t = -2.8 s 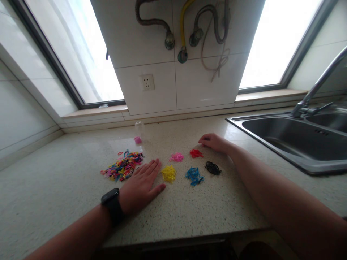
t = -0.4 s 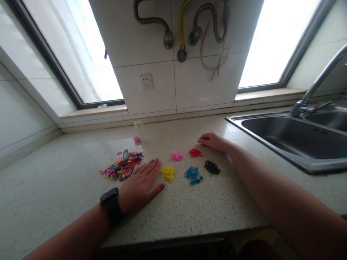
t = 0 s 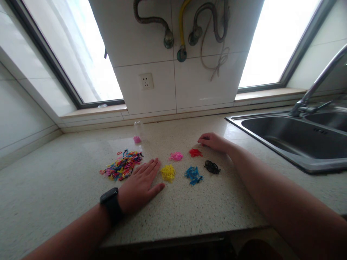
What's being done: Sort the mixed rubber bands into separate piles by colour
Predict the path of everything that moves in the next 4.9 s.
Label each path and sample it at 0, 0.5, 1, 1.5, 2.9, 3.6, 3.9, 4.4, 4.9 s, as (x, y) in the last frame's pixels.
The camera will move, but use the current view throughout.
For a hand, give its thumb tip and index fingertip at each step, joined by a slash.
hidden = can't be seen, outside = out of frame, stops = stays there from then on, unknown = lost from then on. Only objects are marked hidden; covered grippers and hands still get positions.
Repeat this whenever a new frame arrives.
left hand: (163, 186)/(162, 164) (164, 186)/(161, 163) (163, 185)/(161, 163) (162, 186)/(161, 163) (162, 185)/(161, 164) (138, 162)/(138, 163) (138, 162)/(136, 164) (140, 160)/(139, 160) (154, 175)/(156, 174)

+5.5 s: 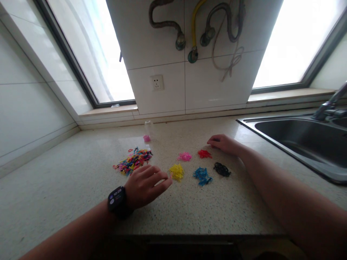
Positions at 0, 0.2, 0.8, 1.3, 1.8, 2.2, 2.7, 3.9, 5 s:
pink rubber band: (170, 178) (171, 179) (172, 179) (173, 177) (177, 174) (178, 174) (178, 173) (176, 155) (177, 155)
left hand: (165, 182)/(172, 182) (166, 183)/(173, 183) (167, 184)/(174, 183) (167, 186)/(176, 182) (167, 188)/(180, 181) (167, 189)/(180, 181) (167, 189)/(181, 181) (175, 173)/(177, 157) (174, 171)/(176, 158)

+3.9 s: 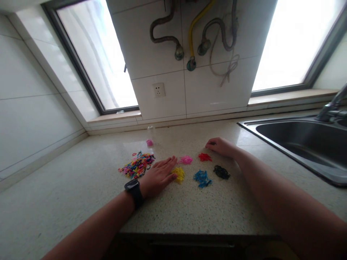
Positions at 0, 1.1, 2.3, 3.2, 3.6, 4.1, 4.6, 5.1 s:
black rubber band: hidden hidden hidden hidden hidden (145, 164) (163, 152) (213, 141)
left hand: (176, 175)/(178, 160) (175, 174)/(177, 161) (173, 164)/(175, 155) unknown
right hand: (207, 146)/(206, 148) (207, 147)/(207, 148) (209, 147)/(207, 148) (198, 149)/(195, 149) (177, 156)/(173, 156) (148, 166)/(150, 166) (167, 154)/(163, 153) (213, 141)/(213, 141)

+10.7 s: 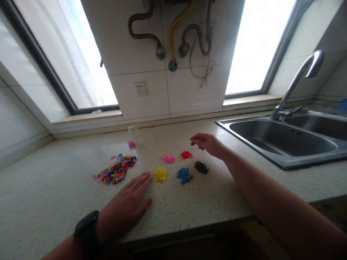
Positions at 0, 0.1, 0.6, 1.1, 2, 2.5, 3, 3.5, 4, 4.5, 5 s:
black rubber band: (192, 143) (192, 143) (193, 142) (193, 142) (195, 154) (198, 161) hidden hidden hidden hidden hidden
left hand: (149, 200)/(154, 177) (149, 199)/(153, 177) (149, 200)/(153, 177) (149, 200)/(153, 177) (149, 200)/(153, 177) (149, 201)/(153, 178) (150, 200)/(153, 177) (142, 191)/(146, 172) (131, 176)/(134, 165) stops
right hand: (193, 141)/(190, 140) (193, 141)/(190, 140) (194, 139)/(191, 139) (194, 139)/(191, 138) (196, 157)/(195, 154) (197, 161)/(201, 160) (194, 149)/(199, 152) stops

